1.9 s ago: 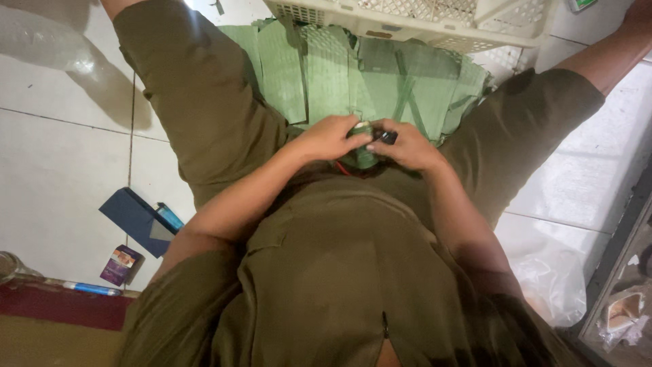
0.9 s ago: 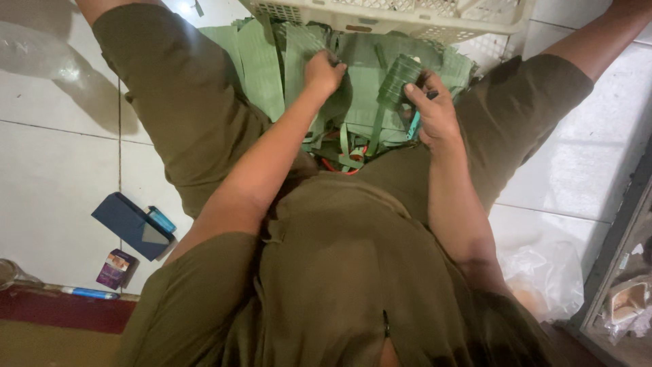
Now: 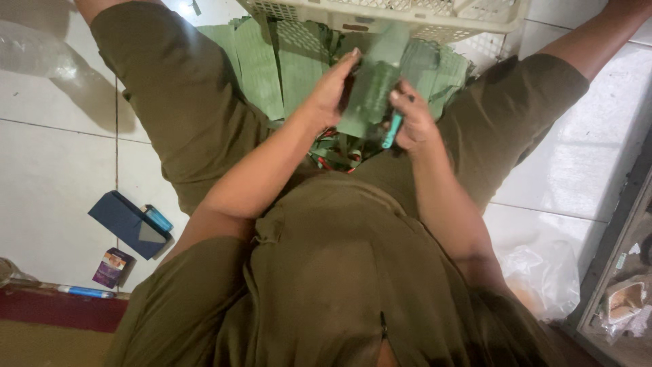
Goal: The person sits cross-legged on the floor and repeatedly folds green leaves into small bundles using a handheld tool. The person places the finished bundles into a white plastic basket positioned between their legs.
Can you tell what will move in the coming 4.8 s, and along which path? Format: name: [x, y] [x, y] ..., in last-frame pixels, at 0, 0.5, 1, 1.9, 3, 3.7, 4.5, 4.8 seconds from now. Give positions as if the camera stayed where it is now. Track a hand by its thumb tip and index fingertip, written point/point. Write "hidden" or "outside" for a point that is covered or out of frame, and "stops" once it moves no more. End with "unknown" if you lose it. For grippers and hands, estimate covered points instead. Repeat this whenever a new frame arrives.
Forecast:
teal and black stapler: [393, 126] [401, 113] [392, 128] [384, 121] [371, 134] [366, 142] [374, 121] [374, 120]
small green leaf bundle: [378, 90] [397, 71] [369, 90] hidden hidden hidden hidden hidden
green banana leaf wrapper: [369, 82] [363, 81] [343, 94] [340, 104] [336, 135] [328, 152] [331, 156] [330, 159]
left hand: [353, 54]/[372, 61] [360, 72]/[365, 73] [313, 76]/[341, 77] [348, 117]/[348, 98] [346, 123]/[340, 105] [329, 109]/[331, 107] [337, 108]/[341, 105] [344, 113]/[337, 114]
right hand: [392, 92]/[388, 72] [408, 76]/[403, 62] [382, 96]/[391, 84] [371, 114]/[372, 93] [352, 107]/[358, 85] [352, 108]/[352, 103] [354, 116]/[355, 109] [356, 114]/[360, 106]

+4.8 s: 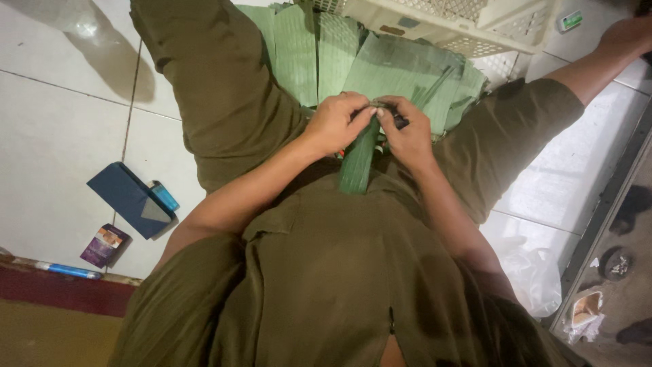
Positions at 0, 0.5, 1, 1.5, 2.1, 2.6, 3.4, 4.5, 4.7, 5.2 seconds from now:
teal and black stapler: [397, 120] [395, 146] [379, 148] [369, 148] [412, 119] [406, 149] [382, 146] [386, 157] [372, 164] [369, 150]
green banana leaf wrapper: [359, 151] [352, 137] [332, 157] [330, 166] [353, 115] [369, 141] [354, 160] [352, 147] [347, 147] [342, 150]
left hand: [371, 111]/[362, 111] [363, 95]/[373, 108] [365, 123]/[365, 129] [362, 133]/[360, 133] [334, 65]/[371, 81] [370, 138]/[371, 105] [354, 131]/[357, 127] [351, 116]/[362, 123] [351, 116]/[357, 123] [357, 131]/[355, 129]
right hand: [381, 113]/[384, 106] [393, 116]/[390, 111] [364, 157]/[376, 124] [359, 155]/[373, 139] [392, 119]/[402, 93] [389, 135]/[391, 127] [367, 140]/[368, 127] [381, 125]/[378, 123] [373, 136]/[366, 126] [351, 159]/[365, 129]

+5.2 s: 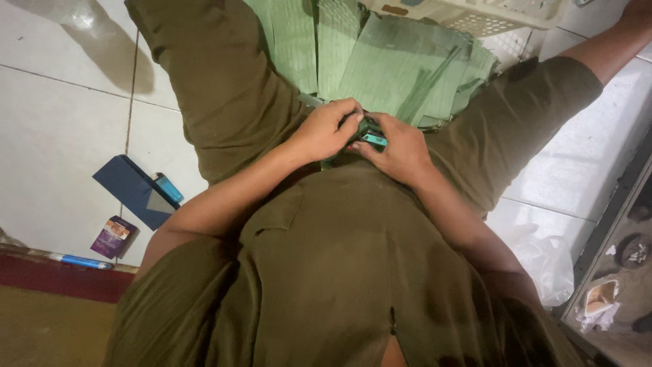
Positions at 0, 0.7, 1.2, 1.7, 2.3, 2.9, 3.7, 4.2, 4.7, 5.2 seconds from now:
teal and black stapler: [373, 138] [408, 98] [396, 107] [403, 99] [385, 90] [409, 80] [419, 90] [394, 60] hidden hidden
green banana leaf wrapper: [344, 138] [344, 99] [284, 22] hidden hidden hidden hidden hidden hidden hidden
pale green banana leaf sheet: [336, 46] [336, 46] [336, 46] [336, 46] [334, 38] [373, 70] [348, 61] [344, 74] [358, 84] [358, 85]
pale green banana leaf strip: hidden hidden hidden hidden hidden hidden [394, 79] [382, 84] [396, 96] [396, 96]
left hand: [359, 118]/[358, 116] [337, 71]/[359, 83] [283, 21]/outside unknown
right hand: [354, 147]/[368, 115] [394, 105]/[396, 92] [388, 107]/[387, 104] [396, 96]/[395, 92] [370, 82]/[368, 86] [386, 75]/[383, 69] [394, 86]/[400, 65] [381, 56]/[383, 48] outside outside

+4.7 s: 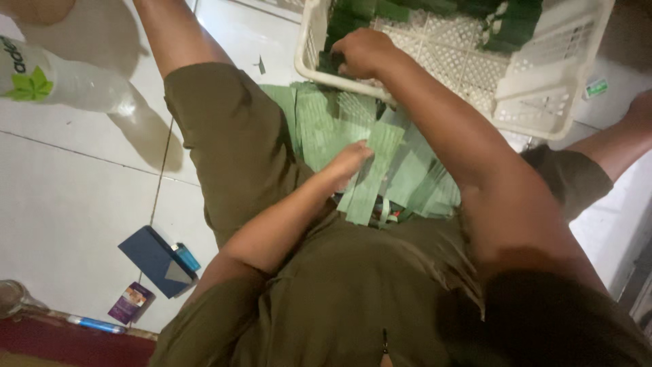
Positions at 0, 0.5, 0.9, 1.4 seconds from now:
right hand: [342, 71]/[334, 53] [338, 77]/[331, 59] [338, 88]/[330, 50] [345, 89]/[343, 62]

